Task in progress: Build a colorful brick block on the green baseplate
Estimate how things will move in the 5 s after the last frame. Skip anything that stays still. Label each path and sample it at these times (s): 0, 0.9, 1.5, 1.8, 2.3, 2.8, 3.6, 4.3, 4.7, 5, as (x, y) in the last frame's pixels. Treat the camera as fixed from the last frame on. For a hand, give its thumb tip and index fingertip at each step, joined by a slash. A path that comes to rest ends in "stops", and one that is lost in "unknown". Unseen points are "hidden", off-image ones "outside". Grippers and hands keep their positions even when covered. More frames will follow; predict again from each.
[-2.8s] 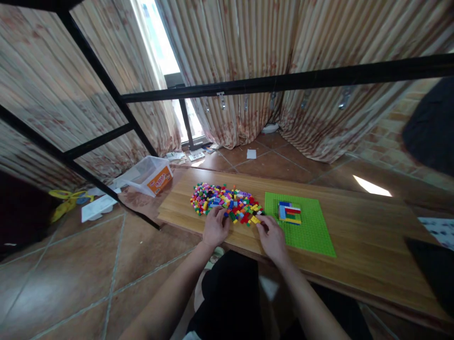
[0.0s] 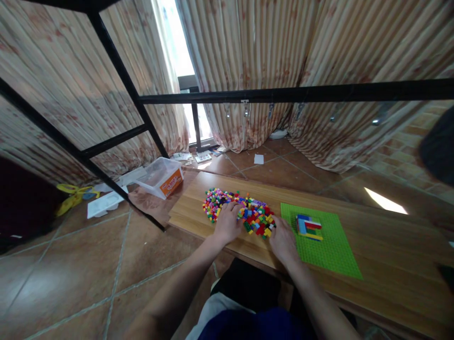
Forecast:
dark blue brick: hidden hidden (309, 242) (315, 229) (309, 227) (308, 229) stops
left hand: (239, 220)/(244, 208) (249, 212)/(253, 203) (302, 246)/(306, 233) (293, 234)/(300, 223) (297, 240)/(304, 226) (298, 245)/(306, 229) (294, 245)/(304, 224) (275, 256)/(279, 239) (276, 254)/(280, 241) (277, 254)/(281, 243)
right hand: (274, 228)/(268, 216) (284, 234)/(279, 226) (310, 249)/(307, 236) (317, 234)/(315, 224) (315, 234)/(313, 226) (320, 239)/(310, 228) (333, 235)/(323, 219) (321, 240)/(318, 229) (309, 230)/(309, 232) (307, 231)/(307, 234)

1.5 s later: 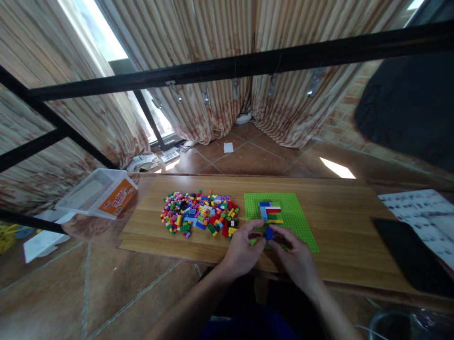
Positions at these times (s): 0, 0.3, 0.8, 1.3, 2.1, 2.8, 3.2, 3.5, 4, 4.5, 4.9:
dark blue brick: (269, 232) (275, 216) (269, 215) (269, 217) stops
dark green brick: (211, 228) (211, 228) (211, 228) (211, 228) (211, 228) (211, 228) (211, 228) (211, 228) (211, 228) (211, 230) (219, 248)
left hand: (263, 239)/(265, 224) (255, 227)/(260, 214) (260, 232)/(265, 216) (263, 235)/(268, 216) (258, 236)/(265, 213) (240, 255)/(243, 236) (241, 253)/(244, 237) (242, 253)/(245, 240) (217, 268)/(222, 254) (205, 262)/(210, 249) (211, 252)/(212, 241)
right hand: (271, 239)/(268, 226) (276, 222)/(274, 211) (275, 222)/(272, 213) (280, 226)/(270, 216) (291, 218)/(282, 203) (280, 227)/(278, 215) (269, 219)/(270, 219) (268, 220)/(270, 221) (228, 234)/(230, 231) (211, 232)/(215, 229) (217, 251)/(216, 247)

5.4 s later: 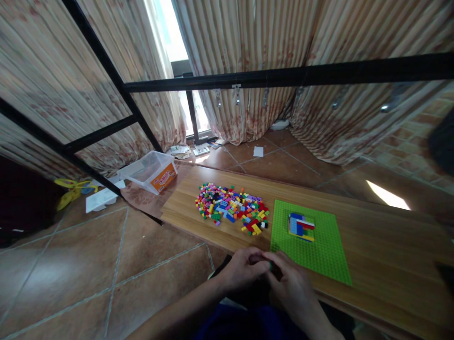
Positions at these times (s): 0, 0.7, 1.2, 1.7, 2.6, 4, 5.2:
dark green brick: (270, 265) (286, 259) (315, 234) (308, 230) hidden (305, 231) (305, 231)
left hand: (270, 268)/(272, 268) (284, 247)/(287, 262) (287, 243)/(290, 231) (293, 244)/(297, 229) (293, 250)/(302, 231) (218, 234)/(220, 225) (243, 239)/(240, 234)
right hand: (266, 268)/(258, 256) (285, 269)/(282, 251) (315, 240)/(316, 233) (308, 235)/(310, 226) (309, 236)/(307, 230) (268, 259)/(264, 252) (254, 229)/(251, 225)

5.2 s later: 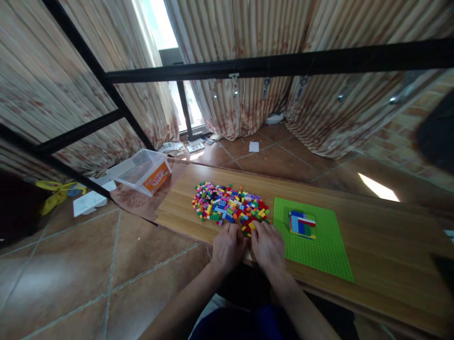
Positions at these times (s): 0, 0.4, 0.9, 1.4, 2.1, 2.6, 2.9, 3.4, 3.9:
yellow brick: (253, 226) (312, 232) (312, 227) (312, 230) (309, 230) (314, 232) stops
right hand: (254, 229)/(251, 225) (316, 237)/(316, 233) (316, 229)/(313, 229) (315, 225)/(313, 227) (309, 224)/(310, 228) (310, 227)/(316, 209) (299, 234)/(291, 209) (296, 228)/(298, 206) (281, 209)/(282, 201)

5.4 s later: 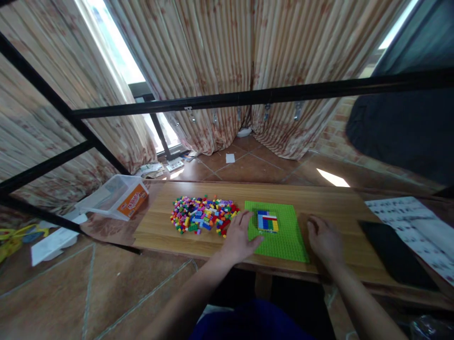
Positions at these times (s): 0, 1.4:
left hand: (261, 238)/(255, 215) (277, 234)/(277, 206)

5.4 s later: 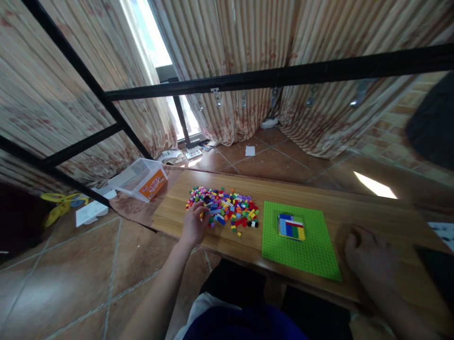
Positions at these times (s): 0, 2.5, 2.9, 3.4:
small orange brick: hidden (237, 214) (273, 214) (285, 216)
left hand: (209, 213)/(210, 213) (239, 214)/(240, 214) (271, 215)/(275, 216) (277, 214)/(282, 214)

